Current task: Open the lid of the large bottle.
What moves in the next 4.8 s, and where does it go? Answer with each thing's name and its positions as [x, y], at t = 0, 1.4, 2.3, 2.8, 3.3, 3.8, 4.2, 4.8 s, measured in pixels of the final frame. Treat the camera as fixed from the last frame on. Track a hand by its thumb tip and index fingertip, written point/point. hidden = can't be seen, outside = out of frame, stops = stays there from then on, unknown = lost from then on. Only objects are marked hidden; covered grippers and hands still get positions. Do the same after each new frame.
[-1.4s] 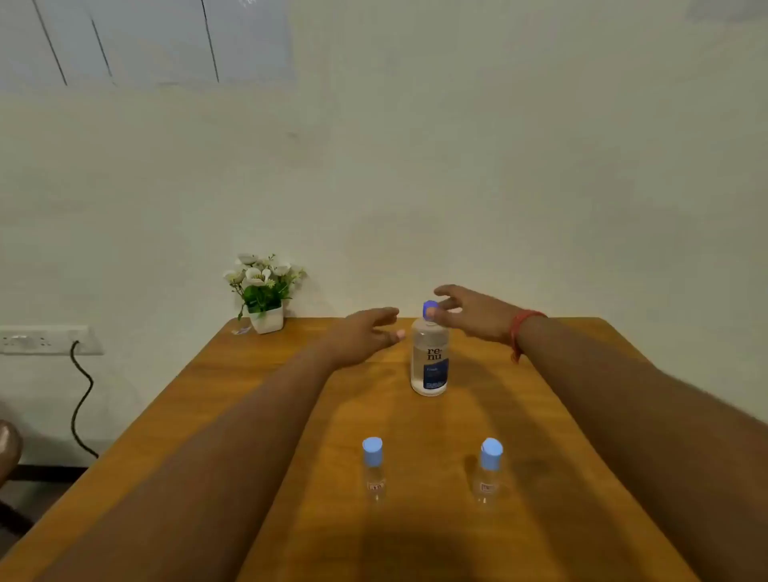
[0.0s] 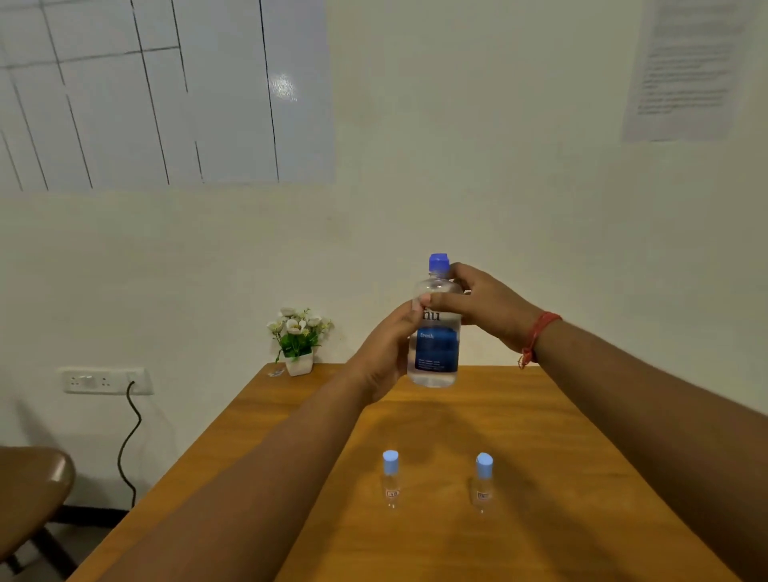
large clear Renu bottle: [436, 332] [445, 362] [442, 355] [445, 353] [448, 346] [447, 345] [445, 348] [450, 342]
dark blue bottle cap: [439, 263] [439, 279] [435, 276] [439, 270] [441, 264] [440, 261] [440, 263] [444, 258]
left hand: [421, 301]/[440, 298] [420, 323]/[449, 327] [416, 313]/[437, 316] [420, 313]/[442, 313] [422, 307]/[447, 308] [421, 305]/[446, 306] [419, 310]/[444, 311] [424, 301]/[448, 303]
right hand: [422, 295]/[428, 282] [437, 269]/[426, 272] [431, 264]/[427, 264] [441, 253]/[435, 243] [444, 251]/[433, 250] [442, 253]/[437, 248] [443, 257]/[431, 251] [448, 249]/[434, 241]

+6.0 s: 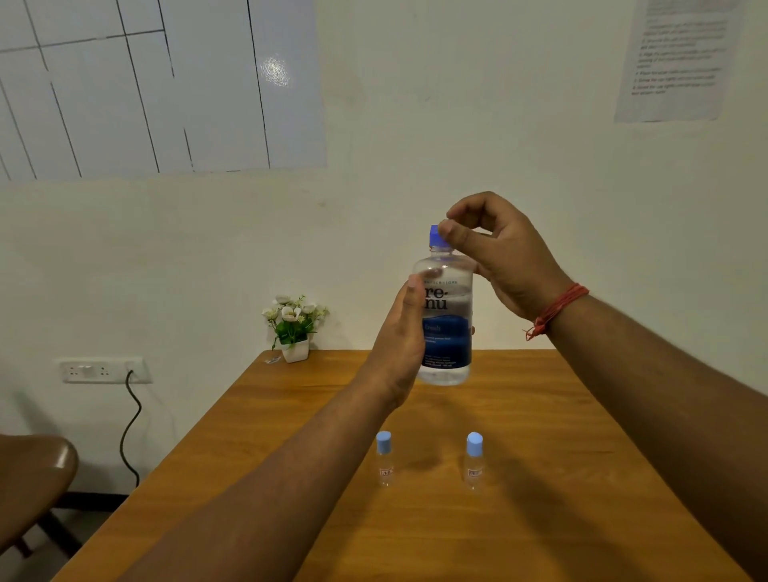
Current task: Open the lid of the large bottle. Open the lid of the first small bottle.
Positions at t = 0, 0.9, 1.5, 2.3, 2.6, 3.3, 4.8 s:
large clear Renu bottle: [444, 320] [450, 324] [448, 324] [448, 363] [438, 409] [413, 479] [436, 491]
dark blue bottle cap: [440, 236] [448, 238] [450, 233] [513, 339] [521, 411] [532, 469] [535, 481]
left hand: [419, 282]/[446, 284] [424, 277]/[447, 282] [422, 283]/[446, 286] [457, 341]/[451, 325] [450, 392]/[442, 367] [425, 465]/[414, 433] [379, 456]/[387, 458]
right hand: [443, 222]/[447, 216] [443, 238]/[441, 232] [458, 234]/[444, 218] [516, 339]/[507, 326] [520, 407]/[506, 389] [526, 473]/[518, 458] [524, 461]/[528, 417]

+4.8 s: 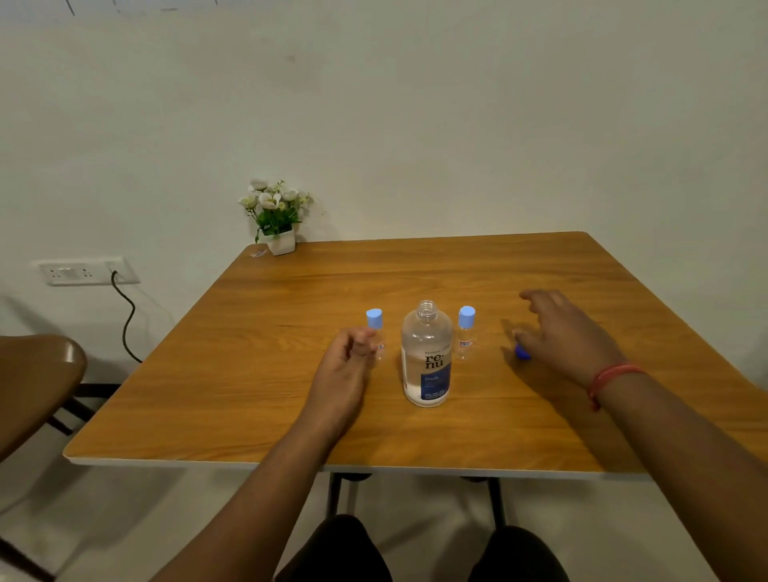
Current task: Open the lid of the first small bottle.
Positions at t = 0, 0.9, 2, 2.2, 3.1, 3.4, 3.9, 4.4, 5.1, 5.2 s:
small clear bottle: [378, 346] [379, 283] [408, 148] [409, 148] [411, 170] [420, 173] [429, 172] [429, 175] [420, 176] [419, 179]
light blue bottle cap: [374, 318] [373, 253] [404, 88] [407, 87] [408, 115] [417, 122] [427, 124] [427, 130] [415, 133] [414, 138]
left hand: [368, 327]/[377, 332] [393, 270]/[394, 268] [392, 94]/[429, 124] [398, 93]/[434, 124] [394, 127]/[430, 143] [405, 134]/[439, 147] [417, 135]/[445, 153] [416, 141]/[445, 155] [408, 141]/[437, 156] [407, 146]/[435, 160]
right hand: [515, 331]/[523, 291] [448, 252]/[444, 239] [392, 68]/[390, 93] [396, 70]/[392, 93] [397, 95]/[396, 110] [418, 102]/[411, 104] [417, 106]/[420, 110] [421, 115]/[421, 111] [409, 120]/[412, 122] [406, 126]/[409, 125]

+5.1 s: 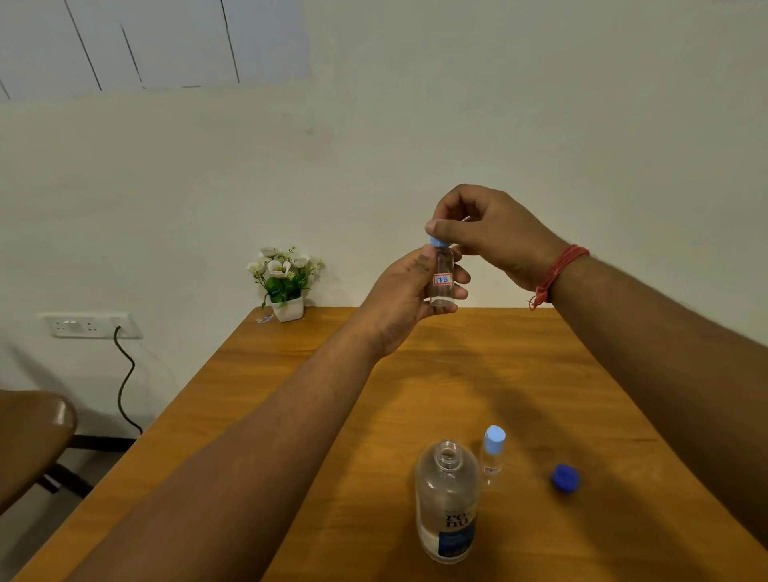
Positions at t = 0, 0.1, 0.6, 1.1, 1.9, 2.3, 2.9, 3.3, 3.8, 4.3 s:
small clear bottle: [442, 277] [439, 281] [437, 278] [443, 281] [439, 297] [439, 314] [442, 323] [424, 346] [388, 421] [388, 439]
light blue bottle cap: [438, 238] [435, 243] [434, 236] [441, 238] [437, 254] [436, 270] [447, 262] [476, 286] [533, 395] [608, 471]
left hand: [429, 242]/[461, 255] [428, 246]/[459, 260] [425, 244]/[454, 257] [431, 245]/[462, 256] [429, 257]/[461, 268] [428, 267]/[463, 280] [428, 272]/[463, 284] [416, 302]/[436, 305] [384, 393]/[399, 391] [383, 419]/[393, 404]
right hand: [431, 220]/[434, 219] [427, 226]/[430, 222] [439, 218]/[430, 213] [451, 223]/[435, 222] [449, 232]/[438, 231] [434, 242]/[441, 232] [457, 236]/[449, 228] [485, 262]/[479, 255] [533, 377]/[529, 368] [602, 462]/[604, 455]

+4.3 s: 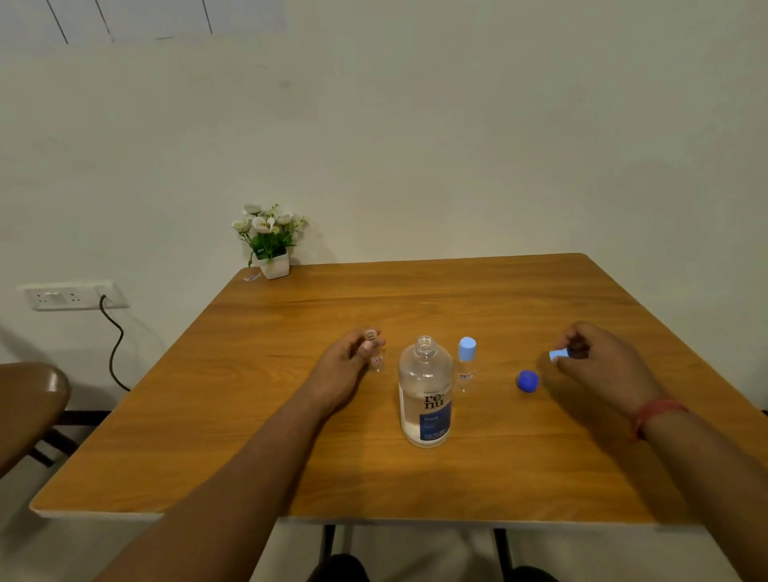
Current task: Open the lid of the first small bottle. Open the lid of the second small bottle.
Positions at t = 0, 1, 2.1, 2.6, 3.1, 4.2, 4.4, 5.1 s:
light blue bottle cap: [559, 355] [572, 378] [582, 389] stops
small clear bottle: [466, 376] [466, 376] [455, 307] [423, 162] [428, 132] [426, 153] [426, 158] [422, 161]
light blue bottle cap: [467, 349] [467, 349] [463, 273] [431, 104] [433, 68] [431, 96] [431, 101] [423, 104]
left hand: [370, 343]/[379, 330] [367, 340]/[380, 334] [350, 283]/[359, 280] [398, 139]/[429, 149] [402, 94]/[438, 112] [410, 105]/[447, 123] [408, 111]/[448, 129] [401, 114]/[444, 130]
right hand: [558, 360]/[559, 353] [563, 380]/[564, 344] [456, 279]/[450, 262] [423, 107]/[423, 95] [426, 70]/[420, 58] [421, 71]/[414, 81] [420, 74]/[413, 87] [416, 78]/[400, 91]

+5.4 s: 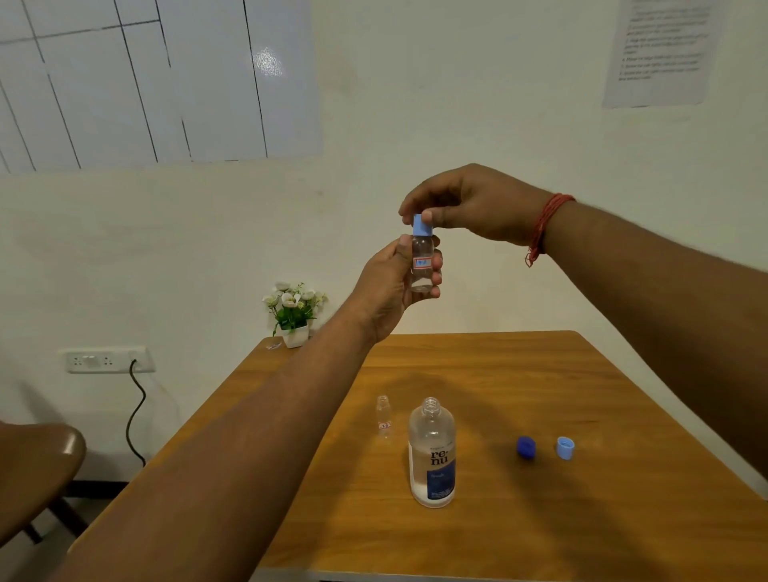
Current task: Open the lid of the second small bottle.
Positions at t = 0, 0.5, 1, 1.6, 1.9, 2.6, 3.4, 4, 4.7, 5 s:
small clear bottle: [421, 263] [425, 264] [427, 262] [429, 260] [429, 260] [430, 260] [433, 264] [431, 271] [432, 276] [422, 286]
light blue bottle cap: [422, 224] [425, 226] [427, 223] [429, 221] [429, 221] [431, 220] [434, 224] [432, 231] [446, 216] [457, 239]
left hand: [406, 233]/[438, 242] [409, 234]/[439, 242] [410, 231]/[441, 240] [412, 231]/[443, 239] [414, 229]/[443, 237] [413, 231]/[444, 238] [417, 235]/[445, 242] [413, 242]/[442, 248] [415, 250]/[444, 258] [408, 265]/[432, 268]
right hand: [424, 212]/[403, 211] [426, 213]/[417, 213] [423, 206]/[424, 208] [425, 201]/[425, 197] [429, 210]/[429, 209] [434, 213]/[432, 195] [438, 221]/[438, 202] [435, 229]/[439, 215] [452, 218]/[456, 208] [461, 242]/[465, 229]

